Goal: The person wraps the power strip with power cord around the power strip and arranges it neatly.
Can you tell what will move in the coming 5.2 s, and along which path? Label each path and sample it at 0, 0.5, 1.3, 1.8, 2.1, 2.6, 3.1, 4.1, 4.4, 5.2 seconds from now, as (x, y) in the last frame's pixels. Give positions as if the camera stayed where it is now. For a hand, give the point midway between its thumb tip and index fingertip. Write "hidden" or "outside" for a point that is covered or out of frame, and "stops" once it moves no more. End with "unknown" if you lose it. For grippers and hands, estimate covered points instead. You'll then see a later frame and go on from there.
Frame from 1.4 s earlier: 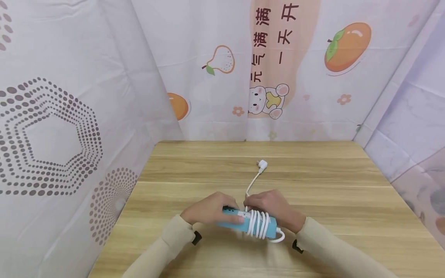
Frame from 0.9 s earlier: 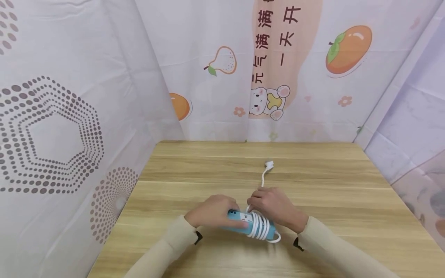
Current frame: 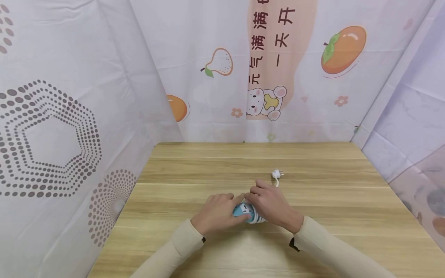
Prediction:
blue power strip with white cord: (248, 212) (246, 207) (240, 188) (239, 183) (239, 181) (239, 179) (244, 180) (255, 209) (256, 224) (254, 216)
left hand: (245, 211) (240, 213) (233, 198) (231, 191) (231, 190) (231, 186) (235, 185) (248, 211) (247, 225) (246, 221)
right hand: (246, 202) (246, 200) (249, 196) (249, 196) (251, 194) (249, 201) (245, 201) (249, 208) stops

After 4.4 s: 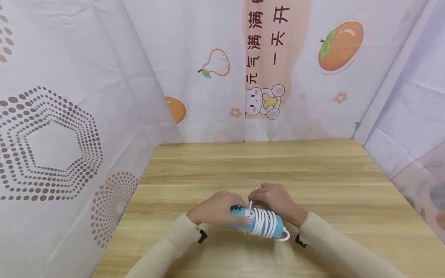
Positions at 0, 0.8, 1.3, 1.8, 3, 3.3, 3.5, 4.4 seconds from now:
blue power strip with white cord: (256, 221) (254, 214) (248, 204) (245, 196) (242, 196) (242, 195) (240, 196) (243, 191)
left hand: (246, 222) (245, 219) (242, 209) (239, 201) (233, 202) (233, 202) (233, 202) (233, 196)
right hand: (250, 204) (250, 202) (249, 198) (248, 196) (242, 208) (241, 208) (242, 207) (251, 201)

